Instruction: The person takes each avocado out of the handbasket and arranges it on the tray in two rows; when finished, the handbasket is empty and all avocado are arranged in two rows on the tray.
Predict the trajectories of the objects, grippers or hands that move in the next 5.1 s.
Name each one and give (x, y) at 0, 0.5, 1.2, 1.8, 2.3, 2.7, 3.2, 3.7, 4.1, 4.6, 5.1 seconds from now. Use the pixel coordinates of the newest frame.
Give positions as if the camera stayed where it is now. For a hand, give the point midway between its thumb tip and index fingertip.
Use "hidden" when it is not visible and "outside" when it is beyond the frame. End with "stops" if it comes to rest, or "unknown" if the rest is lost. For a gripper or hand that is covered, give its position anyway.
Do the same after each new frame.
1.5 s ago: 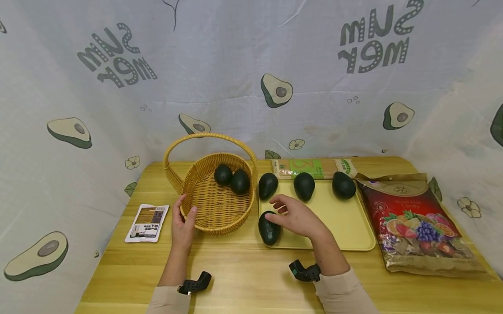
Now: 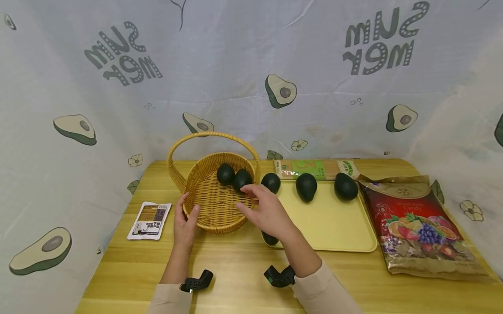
dark green avocado: (226, 174) (226, 174) (226, 173) (223, 173) (218, 181) (214, 182) (219, 181) (239, 192) (262, 196) (292, 198) (317, 209)
right hand: (247, 200) (233, 179) (230, 164) (226, 172) (223, 182) (218, 184) (222, 182) (248, 194) (272, 197) (301, 193) (321, 201)

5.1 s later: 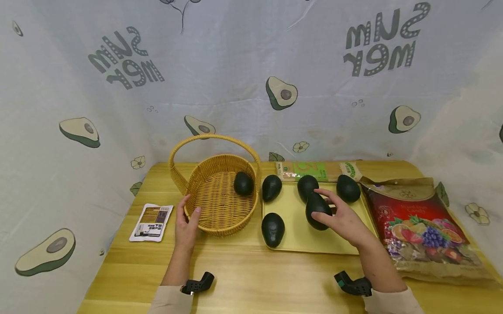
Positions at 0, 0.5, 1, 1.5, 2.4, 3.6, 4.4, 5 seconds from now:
dark green avocado: (318, 211) (320, 225) (316, 233) stops
right hand: (322, 203) (323, 219) (320, 227) (322, 226) (321, 226) (251, 205) (233, 178) (235, 174)

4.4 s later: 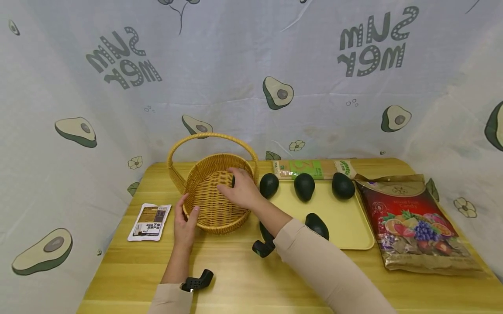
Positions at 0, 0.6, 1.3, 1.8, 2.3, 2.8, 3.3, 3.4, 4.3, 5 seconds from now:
dark green avocado: (237, 181) (234, 179) (224, 193) (220, 195) (213, 190) (221, 190) (242, 195) (247, 197) (301, 205) (348, 213)
right hand: (232, 177) (232, 172) (226, 193) (222, 196) (216, 188) (224, 187) (247, 189) (252, 190) (308, 198) (358, 205)

